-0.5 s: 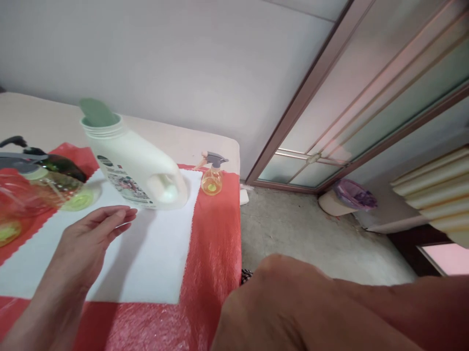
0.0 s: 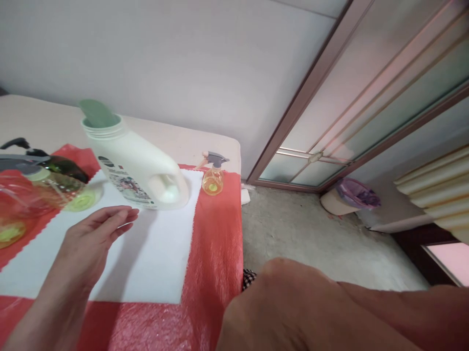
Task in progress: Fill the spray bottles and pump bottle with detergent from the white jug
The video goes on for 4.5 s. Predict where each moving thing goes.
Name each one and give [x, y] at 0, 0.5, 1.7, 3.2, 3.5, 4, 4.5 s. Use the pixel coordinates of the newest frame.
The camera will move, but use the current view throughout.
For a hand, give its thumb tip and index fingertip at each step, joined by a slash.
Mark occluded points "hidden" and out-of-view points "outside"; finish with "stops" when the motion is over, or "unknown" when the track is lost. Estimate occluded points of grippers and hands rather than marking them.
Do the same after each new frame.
ribbed yellow-green spray bottle: [70, 193] [70, 193] [60, 190] [94, 248] [116, 244] [121, 243] [116, 250]
grey spray head with green collar: [22, 165] [22, 165] [14, 169] outside outside outside outside
white detergent jug: [137, 168] [137, 168] [137, 168] [137, 168] [137, 168] [137, 168] [131, 175]
left hand: [130, 211]/[129, 209] [122, 209]/[125, 209] [86, 186]/[67, 174] [29, 207]/[68, 211] outside/[15, 219] outside outside

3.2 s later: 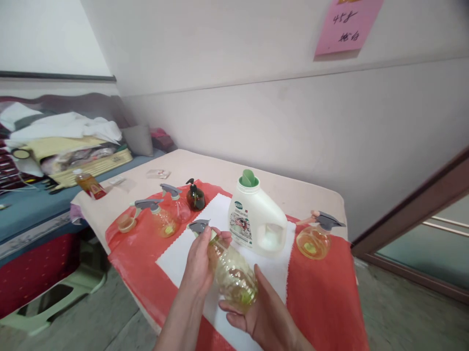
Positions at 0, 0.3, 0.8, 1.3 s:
grey spray head with green collar: [201, 227] [179, 230] [145, 230] [149, 229]
left hand: [209, 226]/[216, 232] [182, 222]/[193, 227] [145, 224]/[157, 227] [155, 223]/[165, 225]
right hand: [251, 266]/[231, 268] [238, 298]/[244, 258] [232, 292]/[240, 262] [251, 242]/[268, 227]

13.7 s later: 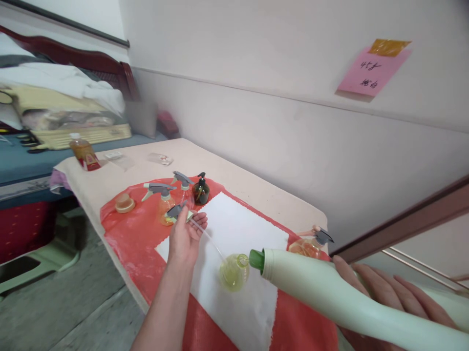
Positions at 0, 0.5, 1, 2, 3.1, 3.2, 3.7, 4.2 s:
ribbed yellow-green spray bottle: [234, 272] [234, 272] [234, 272] [240, 272] [277, 276] [276, 281] [268, 271] [263, 268]
grey spray head with green collar: [178, 212] [178, 212] [179, 213] [197, 208] [234, 226] [235, 226] [224, 222] [219, 224]
left hand: [187, 207]/[194, 210] [186, 207]/[195, 211] [188, 207]/[195, 210] [209, 209]/[213, 211] [247, 231]/[250, 236] [246, 231]/[248, 238] [236, 225]/[237, 232] [233, 224]/[234, 232]

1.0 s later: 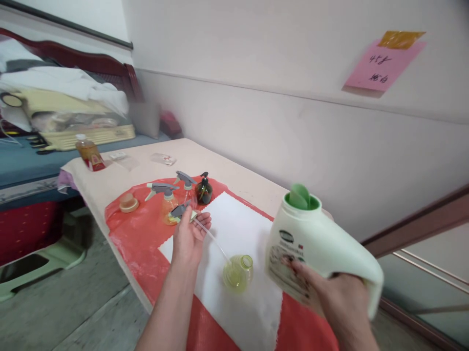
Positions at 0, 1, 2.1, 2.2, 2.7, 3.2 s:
ribbed yellow-green spray bottle: [238, 274] [244, 273] [283, 279] [282, 284] [273, 274] [268, 270]
grey spray head with green collar: [182, 213] [200, 208] [238, 226] [238, 226] [228, 222] [223, 224]
left hand: [191, 207]/[198, 210] [212, 209]/[216, 211] [251, 231]/[254, 237] [250, 231]/[252, 239] [239, 225]/[241, 233] [237, 224]/[237, 232]

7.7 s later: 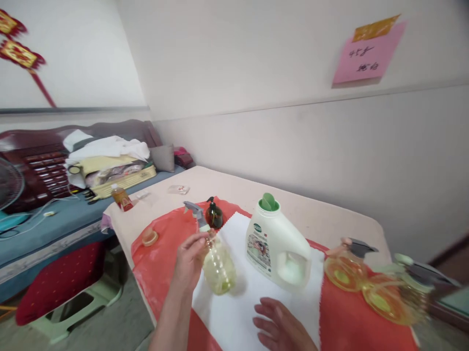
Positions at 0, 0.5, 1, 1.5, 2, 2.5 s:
ribbed yellow spray bottle: [218, 265] [266, 313] [260, 300] [258, 304] [255, 309] [251, 316]
grey spray head with white collar: [197, 214] [239, 244] [227, 248] [226, 246] [193, 241] [209, 238]
left hand: [205, 238]/[207, 235] [235, 264]/[244, 258] [242, 259]/[249, 262] [238, 255]/[242, 251] [197, 240]/[202, 241] [208, 240]/[215, 240]

